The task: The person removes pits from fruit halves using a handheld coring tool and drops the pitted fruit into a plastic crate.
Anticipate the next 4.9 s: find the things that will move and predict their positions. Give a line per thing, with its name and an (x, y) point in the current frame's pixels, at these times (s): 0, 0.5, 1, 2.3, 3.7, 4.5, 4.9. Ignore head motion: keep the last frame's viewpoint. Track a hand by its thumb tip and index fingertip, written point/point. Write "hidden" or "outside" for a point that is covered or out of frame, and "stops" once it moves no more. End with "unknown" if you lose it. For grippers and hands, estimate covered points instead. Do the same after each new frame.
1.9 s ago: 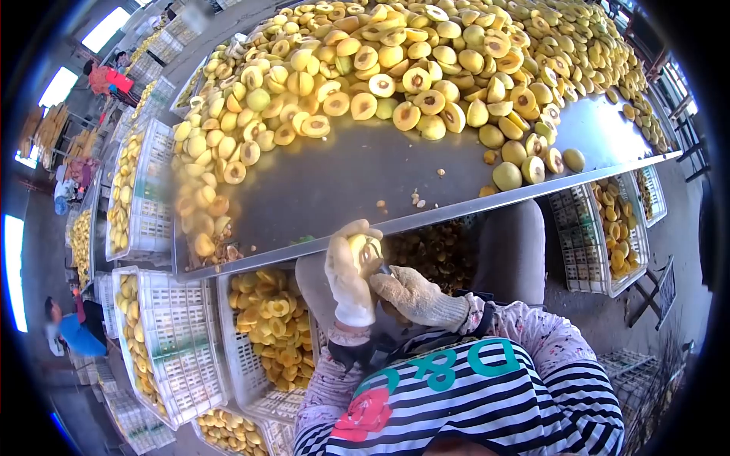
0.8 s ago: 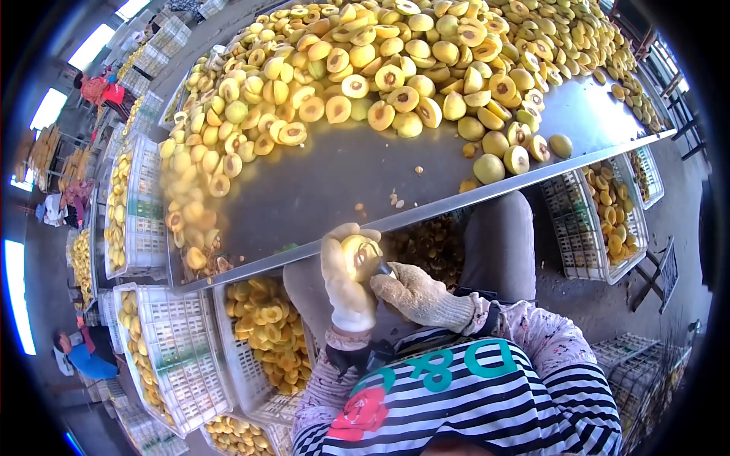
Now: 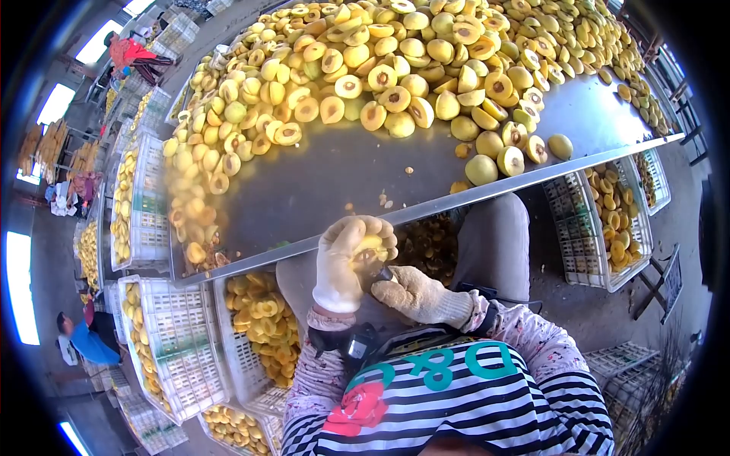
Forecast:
metal loop coring tool: (383, 274) (360, 287) (341, 297) (426, 231) (351, 253) (456, 137) (511, 165)
yellow peach half: (368, 251) (349, 270) (288, 282) hidden hidden hidden hidden
yellow peach half: (287, 135) (287, 135) (287, 135) (287, 135) (335, 256) hidden hidden
left hand: (353, 220)/(375, 228) (349, 257)/(359, 263) (262, 257)/(282, 260) (265, 144)/(261, 133) (307, 246)/(328, 235) (465, 302)/(473, 266) (461, 256)/(465, 258)
right hand: (375, 286)/(387, 305) (353, 298)/(378, 315) (344, 309)/(359, 328) (423, 244)/(425, 270) (361, 254)/(367, 294) (436, 154)/(419, 171) (506, 173)/(486, 197)

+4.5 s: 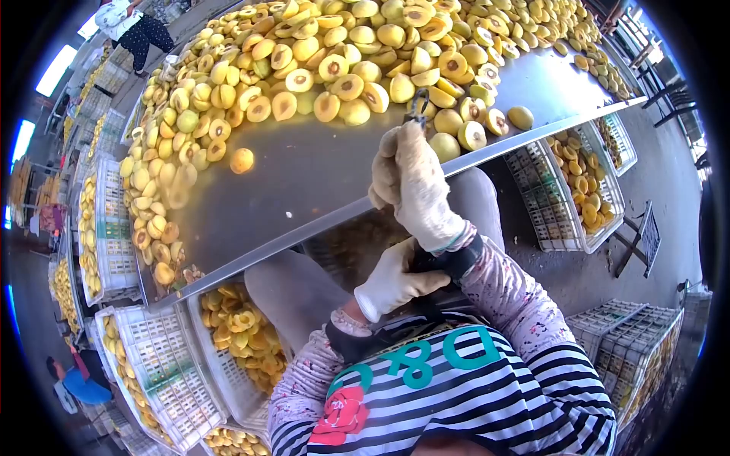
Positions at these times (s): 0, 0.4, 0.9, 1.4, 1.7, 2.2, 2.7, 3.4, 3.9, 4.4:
metal loop coring tool: (416, 112) (476, 136) (473, 146) (462, 176) (356, 254) (312, 270) (333, 262) (319, 278) (328, 303) (364, 241)
yellow peach half: hidden hidden hidden (410, 220) (354, 243) (286, 260) (309, 244) (308, 253) (277, 284) hidden
left hand: (447, 281)/(449, 243) (434, 235)/(438, 237) (404, 235)/(404, 230) (404, 217)/(404, 207) (333, 242)/(362, 223) (251, 258)/(279, 231) (284, 226)/(302, 221) (276, 239)/(307, 240) (245, 255)/(275, 261) (242, 170)/(236, 147)
right hand: (396, 131)/(380, 151) (471, 144)/(453, 171) (480, 151)/(463, 178) (454, 195)/(452, 206) (351, 266)/(357, 280) (304, 284)/(315, 292) (328, 274)/(347, 291) (323, 273)/(344, 303) (334, 317)/(362, 324) (366, 255)/(373, 271)

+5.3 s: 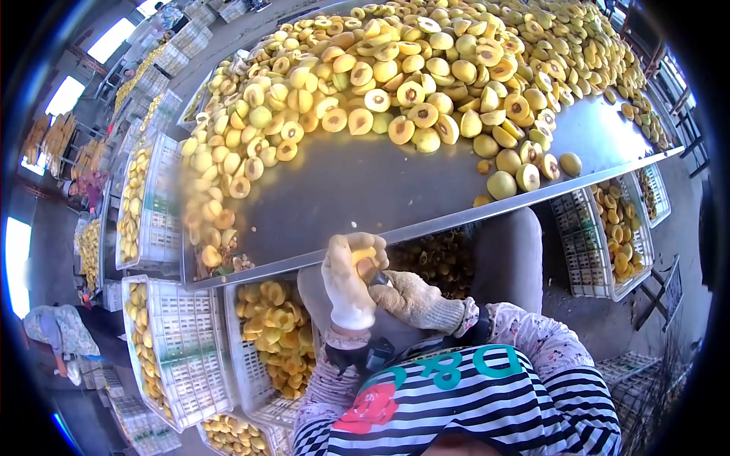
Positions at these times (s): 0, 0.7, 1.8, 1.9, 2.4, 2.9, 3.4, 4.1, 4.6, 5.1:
metal loop coring tool: (380, 278) (400, 314) (567, 109) (555, 102) (498, 102) (408, 124) (418, 148) (392, 252) (400, 272) (418, 268)
orange-yellow peach half: (364, 259) (379, 274) hidden hidden hidden hidden hidden hidden hidden hidden
bunch of peach halves: hidden (510, 141) (510, 141) (508, 141) (455, 143) (371, 179) (373, 178) (380, 185) stops
yellow peach half: hidden hidden hidden hidden hidden hidden (315, 176) (311, 191) (385, 251) (414, 247)
left hand: (339, 239)/(369, 243) (369, 236)/(396, 262) (321, 189)/(321, 179) (325, 190)/(324, 181) (336, 175)/(328, 158) (311, 199)/(307, 179) (321, 186)/(314, 166) (314, 193)/(305, 168) (354, 230)/(378, 225) (387, 220)/(411, 224)
right hand: (369, 288)/(373, 290) (400, 323)/(420, 339) (560, 109)/(558, 122) (549, 106)/(548, 118) (492, 106)/(494, 118) (404, 135)/(410, 143) (418, 165)/(428, 156) (390, 274)/(390, 281) (395, 285)/(389, 287) (417, 283)/(407, 280)

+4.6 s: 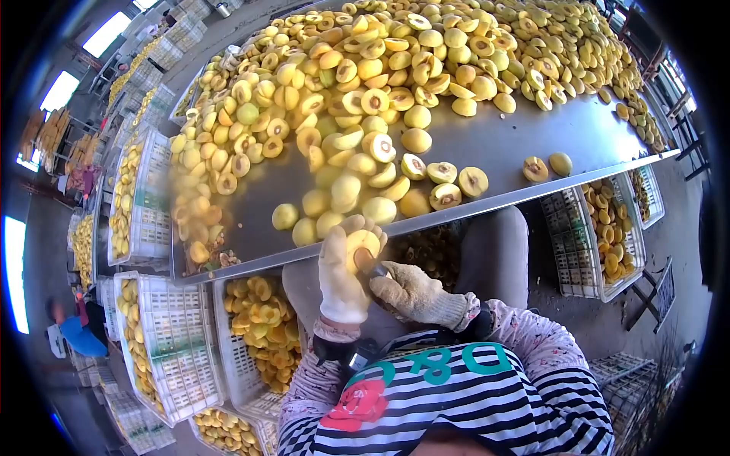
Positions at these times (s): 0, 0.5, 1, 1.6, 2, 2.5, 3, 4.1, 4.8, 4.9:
metal loop coring tool: (378, 270) (395, 267) (392, 294) (368, 301) (353, 247) (403, 240) (408, 274) (379, 280) stops
yellow peach half: (362, 250) (390, 246) (400, 272) hidden hidden hidden hidden hidden hidden hidden
yellow peach half: (285, 215) (285, 215) (285, 215) (284, 216) (315, 256) (388, 264) (383, 254) (362, 261) (379, 262) (375, 263)
left hand: (330, 229)/(356, 224) (362, 220)/(388, 223) (397, 234)/(424, 237) (283, 229)/(286, 204) (311, 250)/(318, 229) (379, 245)/(395, 237) (353, 231)/(390, 230) (341, 237)/(365, 228) (365, 236)/(379, 218) (368, 235)/(386, 221)
right hand: (371, 284)/(367, 285) (393, 282)/(386, 278) (404, 296)/(416, 321) (368, 316)/(376, 310) (343, 272)/(343, 269) (395, 270)/(394, 268) (405, 290)/(406, 285) (372, 297)/(374, 304) (376, 295)/(389, 309) (375, 294)/(390, 311)

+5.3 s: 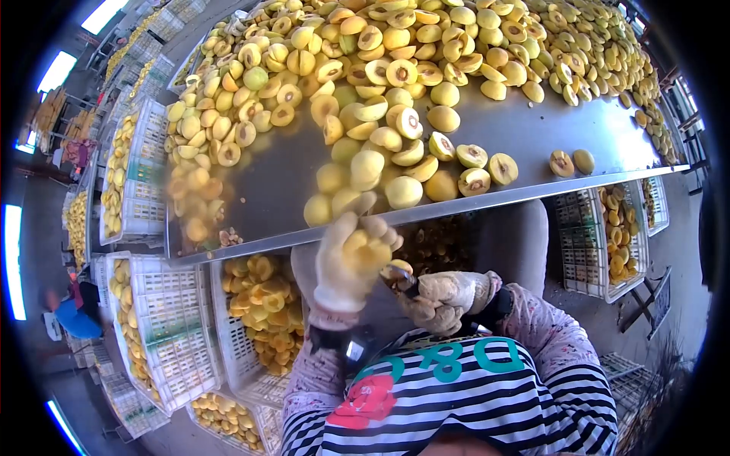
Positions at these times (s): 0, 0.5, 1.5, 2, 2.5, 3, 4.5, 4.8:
metal loop coring tool: (404, 282) (421, 262) (375, 272) (373, 279) (394, 274) (394, 280) (425, 288) (425, 268)
yellow peach half: (318, 211) (319, 204) (348, 270) (354, 257) (385, 247) (386, 256) hidden hidden
left hand: (344, 216)/(369, 197) (325, 208)/(310, 189) (322, 252)/(349, 238) (331, 246)/(346, 233) (376, 230)/(387, 212) (367, 231)/(386, 219) (303, 249)/(293, 231) (358, 207)/(338, 195)
right hand: (418, 287)/(433, 313) (423, 273)/(418, 284) (370, 290)/(377, 272) (362, 301)/(357, 287) (385, 294)/(381, 283) (385, 296)/(389, 299) (432, 300)/(448, 325) (425, 281)/(437, 300)

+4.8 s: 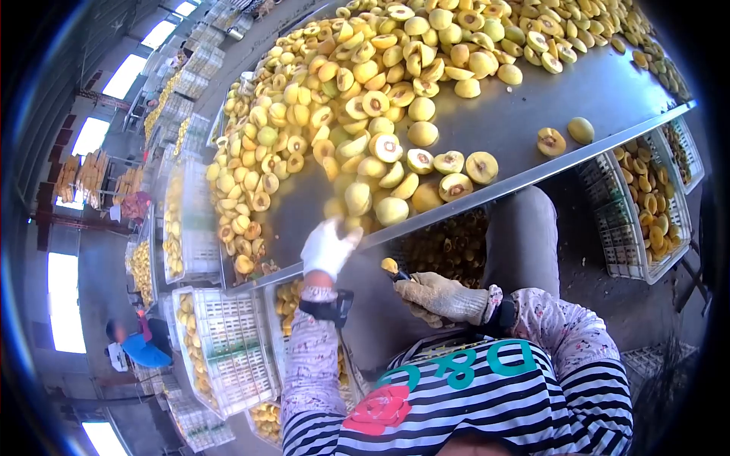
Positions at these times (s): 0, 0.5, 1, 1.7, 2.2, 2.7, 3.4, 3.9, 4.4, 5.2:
metal loop coring tool: (398, 275) (398, 264) (398, 300) (379, 284) (380, 277) (366, 288) (390, 278) (370, 278) (369, 277) (359, 282)
yellow peach half: (358, 223) (352, 226) (322, 242) (359, 278) (370, 260) (370, 262) hidden hidden hidden hidden
yellow peach half: (335, 210) (335, 210) (335, 210) (335, 210) (335, 210) (335, 210) (335, 210) (351, 262) (352, 255) (336, 266)
left hand: (354, 230)/(338, 223) (347, 235)/(336, 225) (306, 238)/(308, 217) (342, 242)/(369, 248) (342, 240)/(361, 229) (346, 245)/(375, 240) (312, 227)/(306, 208) (328, 255)/(348, 237) (333, 251)/(347, 242) (316, 265)/(331, 254)
right hand: (398, 286)/(414, 303) (386, 276)/(395, 274) (395, 310)/(412, 301) (370, 296)/(387, 299) (372, 287)/(386, 303) (372, 283)/(385, 312) (387, 288)/(401, 301) (365, 289)/(379, 302) (361, 289)/(378, 305) (349, 292)/(359, 305)

